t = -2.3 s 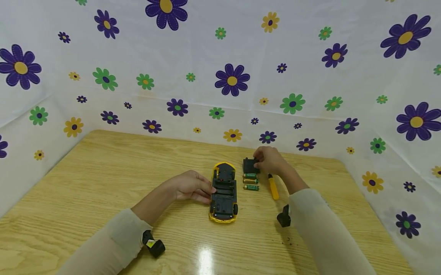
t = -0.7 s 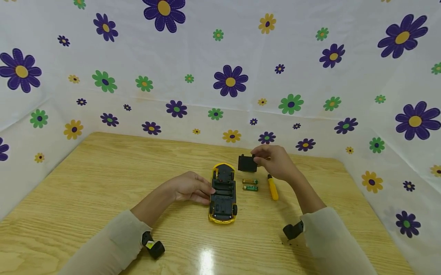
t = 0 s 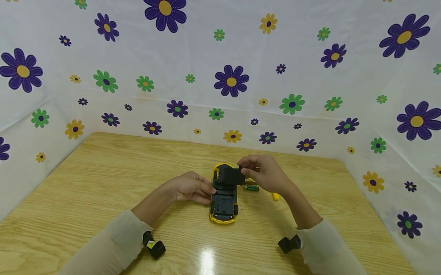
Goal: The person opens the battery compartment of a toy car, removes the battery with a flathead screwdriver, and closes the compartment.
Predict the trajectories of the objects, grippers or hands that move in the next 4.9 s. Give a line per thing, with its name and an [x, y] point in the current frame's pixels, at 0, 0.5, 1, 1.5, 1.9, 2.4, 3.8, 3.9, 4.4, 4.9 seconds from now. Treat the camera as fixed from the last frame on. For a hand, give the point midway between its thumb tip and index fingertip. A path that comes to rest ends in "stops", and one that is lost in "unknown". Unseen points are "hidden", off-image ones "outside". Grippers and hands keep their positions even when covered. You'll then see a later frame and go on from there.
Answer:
black battery cover: [234, 176] [229, 187] [226, 189] stops
right hand: [240, 168] [235, 178] [233, 180] [232, 180] [232, 181] [231, 182] stops

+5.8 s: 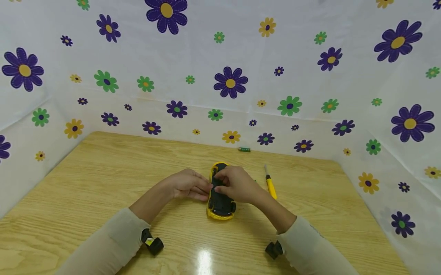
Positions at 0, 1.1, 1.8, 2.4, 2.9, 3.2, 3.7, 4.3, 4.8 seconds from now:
yellow toy car: [220, 192] [218, 189] [209, 183] [209, 180] [212, 180] [213, 180] [214, 179] [214, 179] [206, 178]
left hand: [214, 185] [210, 182] [208, 171] [210, 171] [215, 170] [212, 170] [211, 170] [210, 170] [205, 169]
right hand: [216, 182] [212, 179] [211, 171] [215, 169] [222, 170] [222, 170] [223, 169] [223, 169] [219, 175]

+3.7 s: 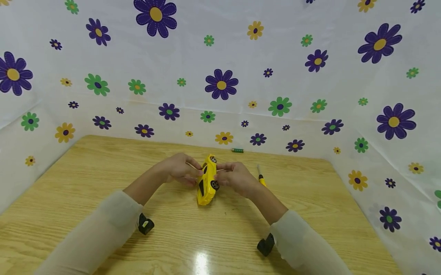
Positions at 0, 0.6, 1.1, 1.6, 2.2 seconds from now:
yellow toy car: [207, 180] [207, 180] [200, 180] stops
left hand: [204, 172] [203, 171] [198, 171] [196, 173] [195, 174]

